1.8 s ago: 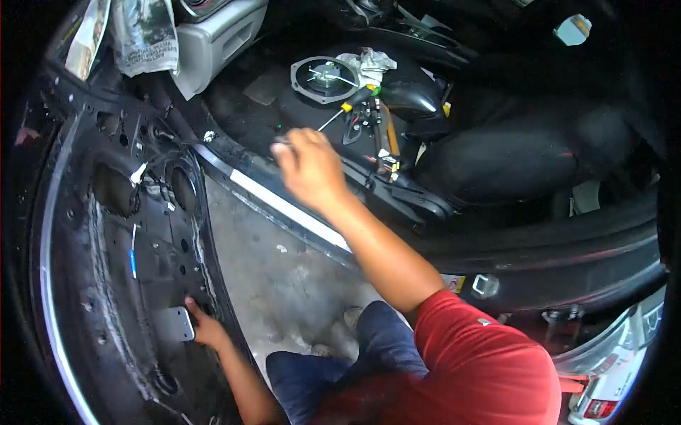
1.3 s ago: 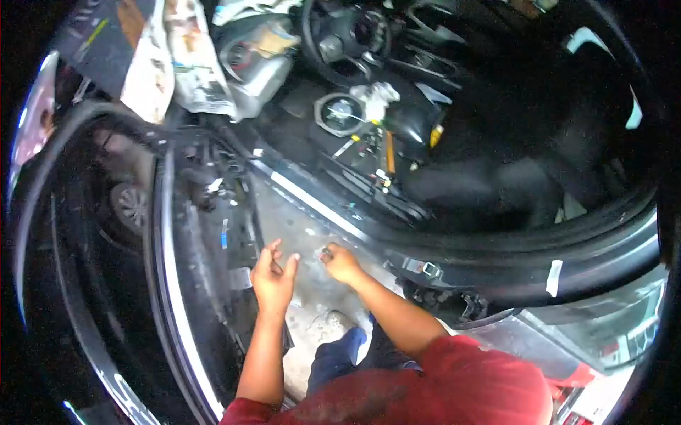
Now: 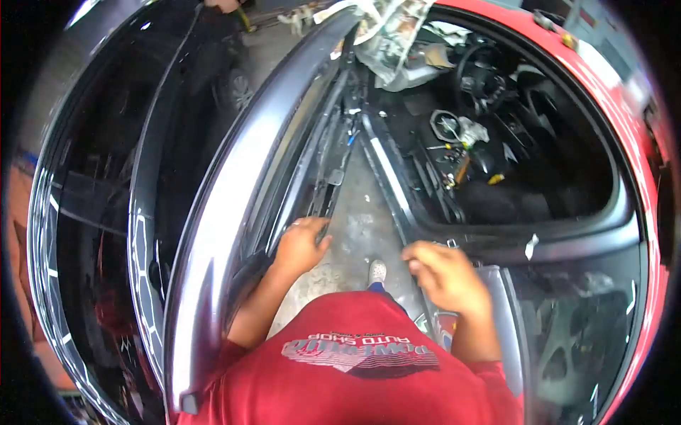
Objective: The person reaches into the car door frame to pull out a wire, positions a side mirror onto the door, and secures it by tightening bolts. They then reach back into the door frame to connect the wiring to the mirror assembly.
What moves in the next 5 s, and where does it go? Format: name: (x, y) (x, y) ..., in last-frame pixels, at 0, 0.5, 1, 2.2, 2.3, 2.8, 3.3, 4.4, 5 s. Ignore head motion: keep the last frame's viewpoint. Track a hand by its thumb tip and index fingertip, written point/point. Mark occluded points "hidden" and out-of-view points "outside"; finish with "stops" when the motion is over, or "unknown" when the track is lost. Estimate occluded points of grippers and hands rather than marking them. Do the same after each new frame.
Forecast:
car door with stripped inner panel: (298, 175) (304, 190) (311, 167) (300, 141) (292, 142) (308, 115) (313, 106) (307, 121) (305, 121)
gray side mirror with wiring harness: (486, 159) (486, 159) (486, 159) (486, 159) (486, 159) (486, 159) (483, 162) (461, 131) (409, 88)
metal socket wrench: (400, 277) (357, 320) (389, 265) (436, 171) (456, 161) (500, 162) hidden (478, 165) (465, 96)
left hand: (328, 238)/(325, 221) (318, 256)/(310, 233) (307, 245)/(296, 218) (265, 223)/(256, 202) (256, 215)/(248, 196) (303, 140)/(306, 124) (314, 98)/(314, 89) (318, 79)/(317, 75) (396, 105)/(400, 100)
right hand: (418, 268)/(410, 259) (363, 327)/(359, 319) (389, 268)/(388, 263) (439, 168)/(440, 168) (451, 161)/(450, 161) (492, 161)/(496, 166) (480, 185)/(482, 186) (467, 146)/(470, 156) (448, 114)/(446, 120)

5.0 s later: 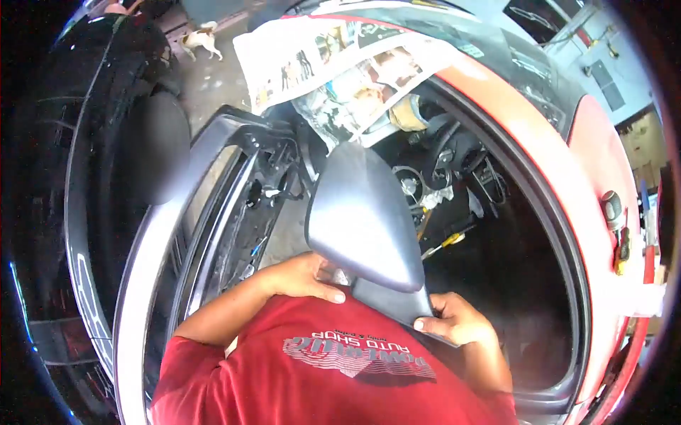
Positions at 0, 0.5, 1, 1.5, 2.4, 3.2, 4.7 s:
gray side mirror with wiring harness: (364, 228) outside hidden hidden outside outside outside
metal socket wrench: (447, 331) (469, 379) hidden outside (174, 50) (191, 57) (209, 56)
left hand: (339, 298)/(348, 253) (174, 205)/(170, 167) (224, 8)/outside (205, 78)/(195, 58) (234, 116)/(238, 112) (243, 126)/(238, 124) (242, 126)/(240, 127)
right hand: (415, 326)/(411, 318) (539, 337)/(502, 281) unknown

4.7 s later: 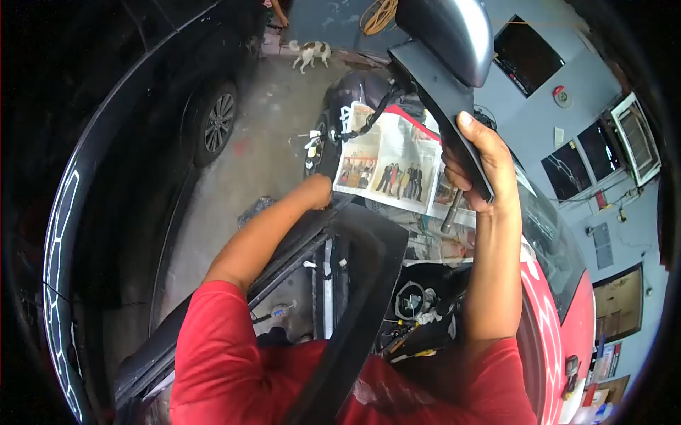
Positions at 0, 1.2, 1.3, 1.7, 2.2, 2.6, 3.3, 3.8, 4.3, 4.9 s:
gray side mirror with wiring harness: (447, 58) (430, 60) (431, 62) (438, 67) (440, 72) (428, 71) (406, 85) (400, 98) (394, 102) (390, 101)
metal socket wrench: (453, 207) (444, 207) (445, 207) (450, 212) (452, 215) (442, 211) (433, 213) (435, 219) (426, 218) (427, 219)
left hand: (328, 198)/(324, 196) (329, 196)/(338, 184) (330, 197)/(339, 185) (339, 192)/(334, 180) (326, 208)/(323, 199) (335, 201)/(330, 195) (330, 197)/(336, 176) (333, 188)/(332, 178) (329, 189)/(326, 175) (332, 201)/(330, 180)
right hand: (464, 113)/(456, 138) (455, 113)/(448, 138) (455, 115)/(449, 140) (462, 121)/(453, 145) (463, 125)/(455, 152) (450, 123)/(444, 145) (427, 134)/(428, 157) (421, 146)/(419, 170) (411, 146)/(411, 170) (409, 154)/(408, 174)

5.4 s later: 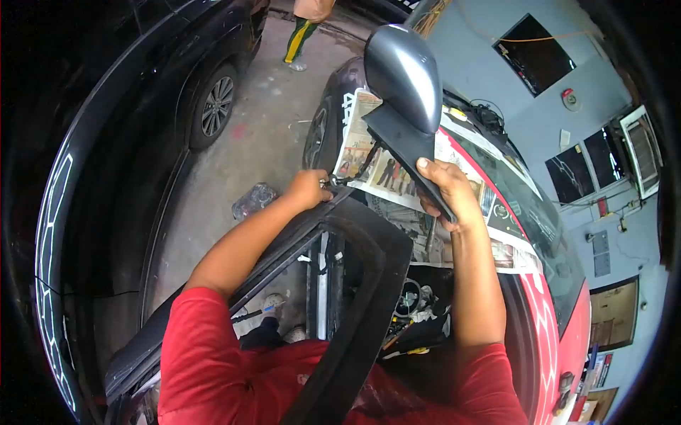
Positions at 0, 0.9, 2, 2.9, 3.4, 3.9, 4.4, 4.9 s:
gray side mirror with wiring harness: (404, 96) (412, 97) (413, 104) (409, 105) (396, 103) (380, 101) (371, 101) (362, 100)
metal socket wrench: (433, 229) (436, 236) (430, 238) (428, 236) (423, 233) (420, 228) (416, 226) (411, 221)
right hand: (422, 158)/(420, 180) (427, 163)/(423, 182) (427, 166)/(419, 181) (424, 165)/(420, 185) (414, 164)/(413, 184) (403, 161)/(403, 179) (394, 160)/(397, 178) (387, 157)/(393, 177)

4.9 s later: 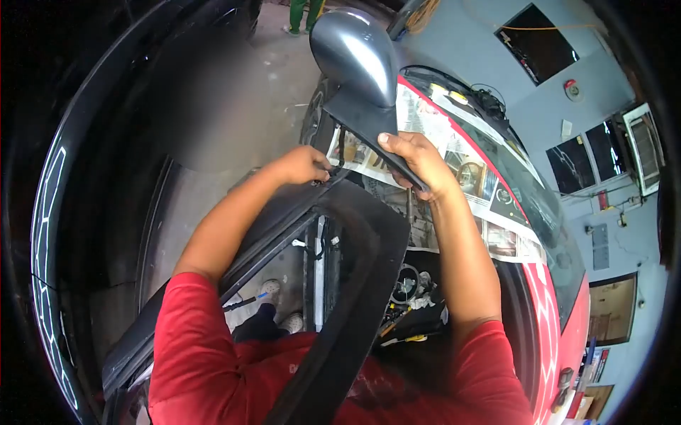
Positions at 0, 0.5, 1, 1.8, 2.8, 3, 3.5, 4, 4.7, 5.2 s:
gray side mirror with wiring harness: (355, 74) (337, 80) (341, 78) (341, 79) (350, 79) (349, 79) (348, 80) (355, 79) (340, 73) (330, 94)
left hand: (324, 180)/(326, 169) (317, 184)/(319, 173) (319, 185)/(319, 177) (323, 183)/(316, 172) (322, 182)/(317, 172) (322, 182)/(317, 173) (317, 181)/(323, 175) (322, 178)/(320, 173) (328, 88)/(310, 73) (340, 104)/(333, 111)
right hand: (383, 135)/(389, 156) (369, 138)/(379, 158) (373, 134)/(380, 153) (374, 136)/(381, 156) (378, 143)/(385, 161) (374, 146)/(381, 163) (373, 137)/(380, 156) (379, 137)/(385, 155) (363, 137)/(358, 146) (339, 149)/(338, 136)

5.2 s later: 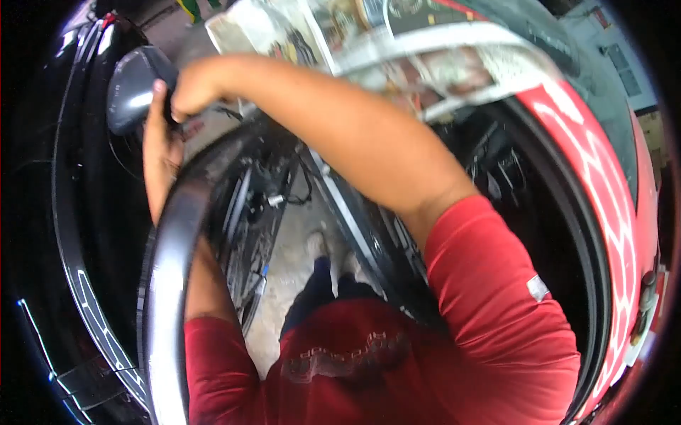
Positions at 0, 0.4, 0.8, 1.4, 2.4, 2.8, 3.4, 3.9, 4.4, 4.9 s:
gray side mirror with wiring harness: (144, 90) (145, 101) (158, 105) (160, 117) (156, 118) (156, 114) (142, 130) (133, 140) stops
left hand: (159, 86)/(178, 86) (169, 97)/(185, 97) (175, 107)/(195, 108) (178, 91)/(203, 88) (138, 136)/(168, 110) (137, 134)/(167, 108) (132, 143)/(158, 121) stops
right hand: (177, 124)/(186, 105) (169, 107)/(175, 96) (289, 131)/(289, 124) (414, 218)/(418, 215) (266, 158)/(262, 156) (263, 162)/(262, 167) (267, 166)/(265, 171) (227, 114)/(233, 109) (229, 144)/(230, 136) (220, 145)/(225, 137)

